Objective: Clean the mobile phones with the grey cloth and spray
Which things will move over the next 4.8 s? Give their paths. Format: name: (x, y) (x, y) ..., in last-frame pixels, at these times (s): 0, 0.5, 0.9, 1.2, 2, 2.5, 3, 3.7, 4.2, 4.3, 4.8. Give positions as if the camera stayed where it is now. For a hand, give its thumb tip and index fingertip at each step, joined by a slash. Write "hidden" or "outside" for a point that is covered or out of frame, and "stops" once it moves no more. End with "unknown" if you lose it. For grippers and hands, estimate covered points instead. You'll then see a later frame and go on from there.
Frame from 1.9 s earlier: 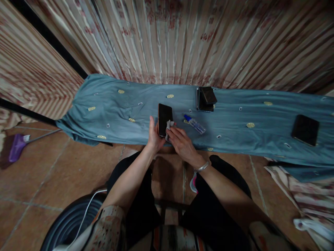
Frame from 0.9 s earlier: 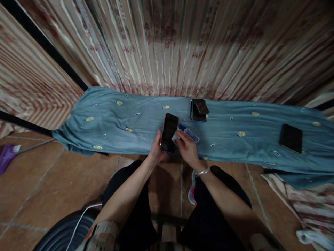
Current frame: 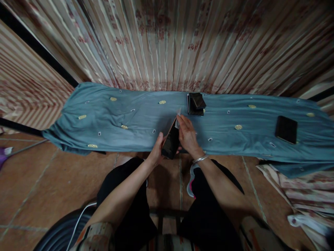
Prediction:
black flip phone with checkered case: (172, 139) (167, 144) (169, 130) (169, 129) (165, 133) (164, 130) (159, 126) (156, 127) (162, 129) (163, 130) (165, 132)
small grey cleaning cloth: (178, 119) (168, 124) (162, 132) (163, 129) (174, 121) (164, 125) (156, 135) (162, 132) (168, 126) (170, 124) (175, 121)
left hand: (162, 132)/(176, 131) (161, 131)/(172, 127) (155, 130)/(167, 131) (156, 129)/(168, 126) (153, 128)/(168, 125) (154, 128)/(167, 123) (145, 126)/(165, 128) (141, 123)/(159, 122) (148, 125)/(164, 125) (149, 125)/(165, 126) (153, 127)/(167, 131)
right hand: (181, 127)/(174, 116) (172, 138)/(161, 130) (166, 148)/(153, 140) (166, 145)/(155, 137) (174, 134)/(169, 122) (167, 142)/(158, 129) (162, 152)/(152, 141) (165, 145)/(157, 134) (170, 137)/(165, 126) (171, 135)/(166, 124) (176, 128)/(173, 117)

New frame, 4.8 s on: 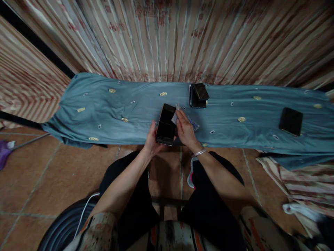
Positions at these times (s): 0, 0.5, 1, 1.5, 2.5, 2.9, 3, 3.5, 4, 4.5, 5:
black flip phone with checkered case: (166, 124) (170, 131) (173, 133) (171, 128) (166, 122) (161, 119) (159, 118) (157, 118) (159, 119) stops
small grey cleaning cloth: (176, 114) (177, 114) (176, 114) (181, 116) (174, 125) (169, 132) (167, 135) (165, 128) (163, 129) (163, 128) (161, 122)
left hand: (154, 119)/(168, 123) (163, 123)/(175, 124) (166, 125)/(176, 124) (160, 122)/(174, 125) (156, 117)/(169, 117) (149, 115)/(164, 116) (147, 115)/(163, 115) (146, 114)/(162, 115) (148, 117)/(164, 116) (150, 119)/(165, 119) (151, 120)/(166, 117)
right hand: (177, 120)/(174, 109) (178, 120)/(173, 110) (179, 120)/(173, 110) (181, 117)/(177, 108) (170, 122)/(168, 122) (165, 133)/(162, 130) (165, 134)/(162, 131) (165, 136)/(159, 129) (164, 136)/(157, 131) (164, 136)/(158, 131) (163, 134)/(156, 125)

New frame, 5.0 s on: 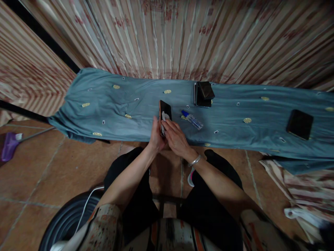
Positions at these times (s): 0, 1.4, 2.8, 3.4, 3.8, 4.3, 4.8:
black flip phone with checkered case: (165, 117) (171, 131) (176, 126) (170, 127) (163, 127) (162, 126) (167, 129)
small grey cleaning cloth: (164, 120) (177, 110) (191, 112) (184, 122) (171, 127) (166, 131) (171, 128)
left hand: (155, 118)/(169, 115) (165, 121)/(177, 116) (168, 124)/(178, 123) (159, 119)/(172, 119) (155, 117)/(165, 117) (152, 115)/(162, 118) (160, 118)/(170, 122)
right hand: (165, 132)/(159, 122) (178, 123)/(171, 110) (190, 111)/(187, 107) (187, 124)/(181, 116) (176, 136)/(166, 128) (171, 142)/(161, 135) (177, 135)/(166, 126)

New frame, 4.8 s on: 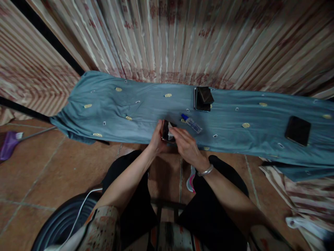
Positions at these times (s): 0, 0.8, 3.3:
black flip phone with checkered case: (166, 131) (170, 128) (184, 100)
small grey cleaning cloth: (171, 130) (184, 128) (198, 116)
left hand: (161, 120)/(170, 124) (165, 118)/(170, 120) (179, 109)/(177, 102)
right hand: (177, 138)/(166, 128) (185, 125)/(179, 128) (202, 109)/(199, 108)

